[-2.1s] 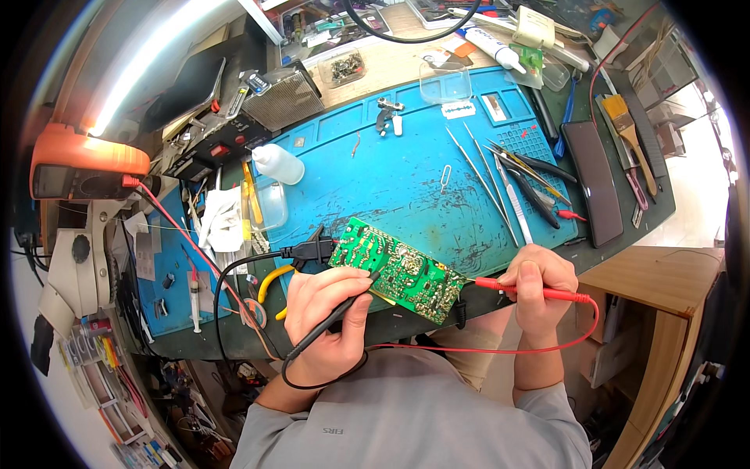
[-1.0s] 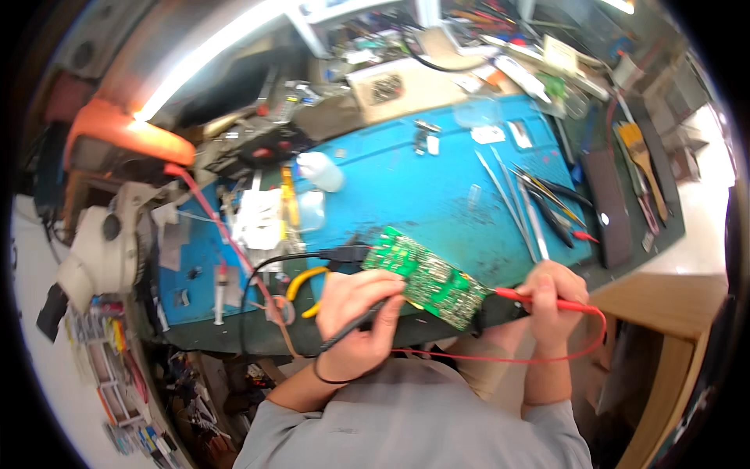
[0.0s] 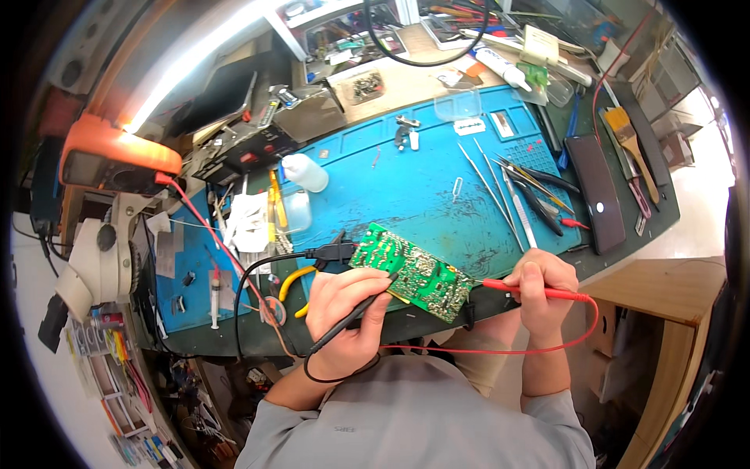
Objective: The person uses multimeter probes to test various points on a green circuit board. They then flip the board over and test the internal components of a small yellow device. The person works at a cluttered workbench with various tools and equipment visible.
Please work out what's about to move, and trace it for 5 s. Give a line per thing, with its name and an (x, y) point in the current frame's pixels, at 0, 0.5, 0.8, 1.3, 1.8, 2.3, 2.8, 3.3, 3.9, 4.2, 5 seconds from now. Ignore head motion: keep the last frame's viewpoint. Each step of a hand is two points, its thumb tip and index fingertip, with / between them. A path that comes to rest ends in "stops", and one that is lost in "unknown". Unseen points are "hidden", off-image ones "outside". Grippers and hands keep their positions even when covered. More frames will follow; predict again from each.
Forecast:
red multimeter probe: (531, 291) (531, 295) (531, 293) (535, 289) (535, 287) (533, 292) (533, 292) (541, 284) (539, 260) (546, 253) (559, 256)
black multimeter probe: (346, 321) (356, 314) (355, 312) (371, 305) (372, 304) (357, 309) (357, 310) (341, 360) (371, 364) (350, 361) (324, 320)
left hand: (388, 293)/(383, 284) (395, 284)/(393, 276) (399, 281)/(397, 272) (405, 281)/(403, 271) (404, 279)/(403, 272) (401, 279)/(400, 271) (399, 280)/(398, 273) (375, 343)/(357, 328) (400, 343)/(387, 334) (383, 341)/(365, 327) (344, 306)/(340, 289)
right hand: (523, 266)/(512, 283) (523, 269)/(510, 288) (524, 268)/(511, 286) (532, 260)/(521, 283) (530, 263)/(519, 281) (522, 267)/(511, 282) (521, 266)/(510, 282) (543, 256)/(522, 273) (513, 249)/(517, 227) (534, 239)/(522, 225) (559, 234)/(531, 226)

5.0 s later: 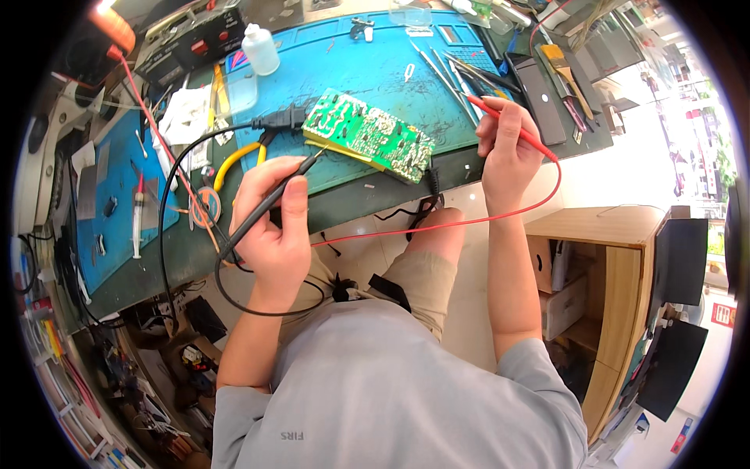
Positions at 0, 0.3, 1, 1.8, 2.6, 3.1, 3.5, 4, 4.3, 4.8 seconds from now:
red multimeter probe: (513, 127) (520, 168) (440, 292) (471, 216) (498, 154) (488, 163) (485, 165) (487, 171) stops
black multimeter probe: (268, 203) (249, 215) (222, 236) (260, 221) (290, 190) (312, 187) stops
left hand: (293, 180)/(288, 164) (263, 196)/(262, 178) (220, 211)/(205, 196) (268, 198)/(241, 181) (336, 172)/(311, 160) (365, 168)/(349, 159) stops
right hand: (511, 105)/(482, 103) (504, 146)/(505, 132) (433, 297)/(433, 286) (466, 232)/(463, 214) (484, 139)/(466, 149) (470, 155)/(459, 155) (474, 150)/(461, 159) (473, 154)/(460, 169) stops

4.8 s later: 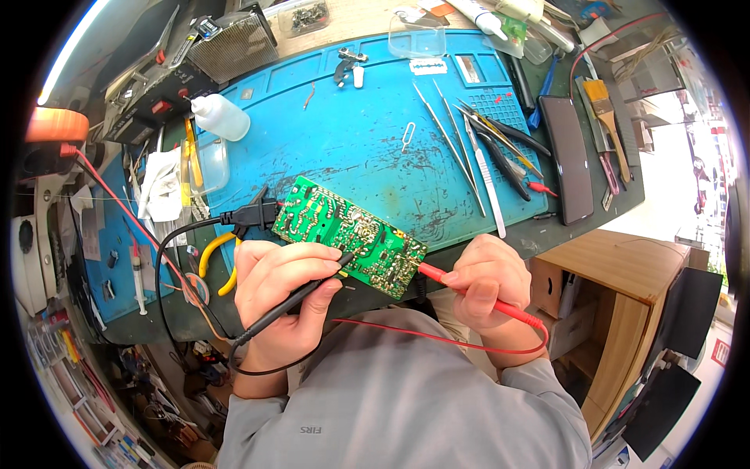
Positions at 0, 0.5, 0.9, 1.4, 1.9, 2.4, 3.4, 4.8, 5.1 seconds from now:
red multimeter probe: (479, 295) (479, 295) (479, 296) (481, 293) (485, 279) (486, 278) (477, 288) (457, 277) (453, 274)
black multimeter probe: (291, 301) (291, 301) (291, 302) (293, 301) (309, 293) (311, 288) (289, 301) (312, 292) (311, 292)
right hand: (468, 274)/(453, 281) (469, 273)/(455, 279) (467, 273)/(455, 281) (464, 263)/(455, 279) (481, 251)/(464, 268) (473, 248)/(463, 264) (459, 255)/(449, 271) (431, 250)/(435, 260) (430, 246)/(437, 260)

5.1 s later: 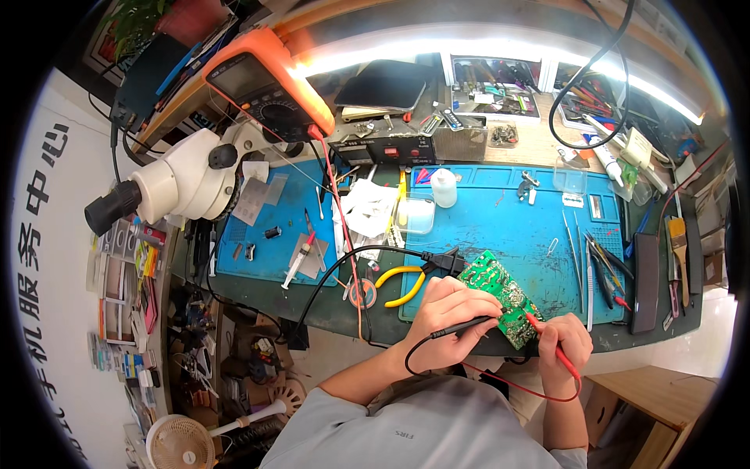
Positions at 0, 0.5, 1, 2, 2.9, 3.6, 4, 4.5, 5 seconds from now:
black multimeter probe: (461, 327) (449, 326) (446, 326) (448, 325) (459, 327) (445, 325) (444, 325) (455, 327) (464, 326)

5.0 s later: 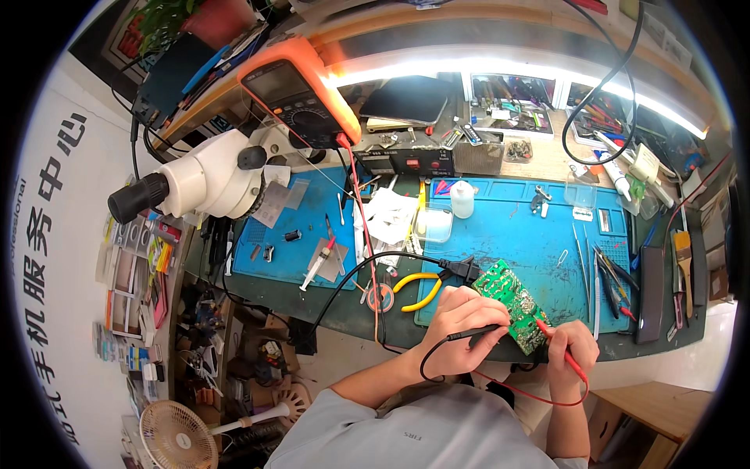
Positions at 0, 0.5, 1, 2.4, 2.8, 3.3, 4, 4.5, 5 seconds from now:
red multimeter probe: (562, 351) (563, 349) (568, 344) (574, 338) (573, 339) (570, 342) (559, 348) stops
black multimeter probe: (475, 332) (474, 330) (486, 325) (493, 318) (492, 318) (486, 323) (463, 324) stops
right hand: (556, 327)/(554, 337) (557, 326)/(555, 338) (565, 321)/(561, 333) (573, 315)/(563, 323) (570, 315)/(562, 327) (566, 319)/(561, 331) (549, 322)/(551, 335) stops

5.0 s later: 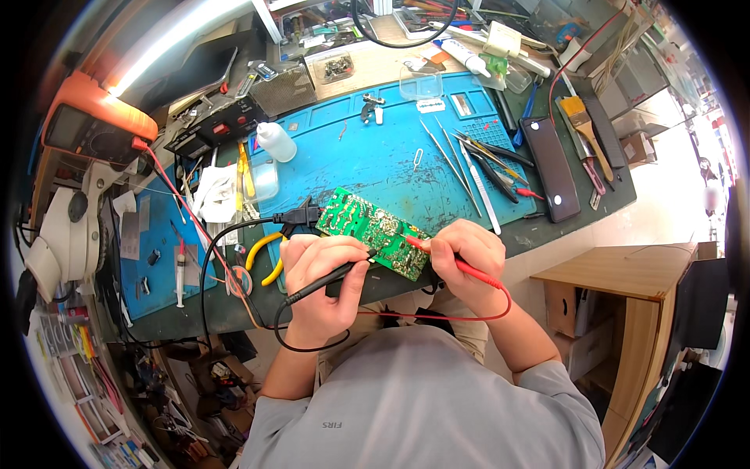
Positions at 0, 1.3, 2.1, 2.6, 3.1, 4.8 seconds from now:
red multimeter probe: (454, 260) (482, 261) (461, 262) (462, 260) (458, 258) (463, 251)
black multimeter probe: (325, 280) (339, 300) (329, 294) (328, 296) hidden hidden
left hand: (364, 261)/(360, 258) (379, 277)/(371, 272) (364, 269)/(356, 265) (365, 269)/(360, 265) unknown
right hand: (429, 237)/(437, 251) (454, 233)/(459, 256) (427, 255)/(433, 249) (430, 250)/(437, 251) (429, 242)/(432, 247) (448, 229)/(443, 240)

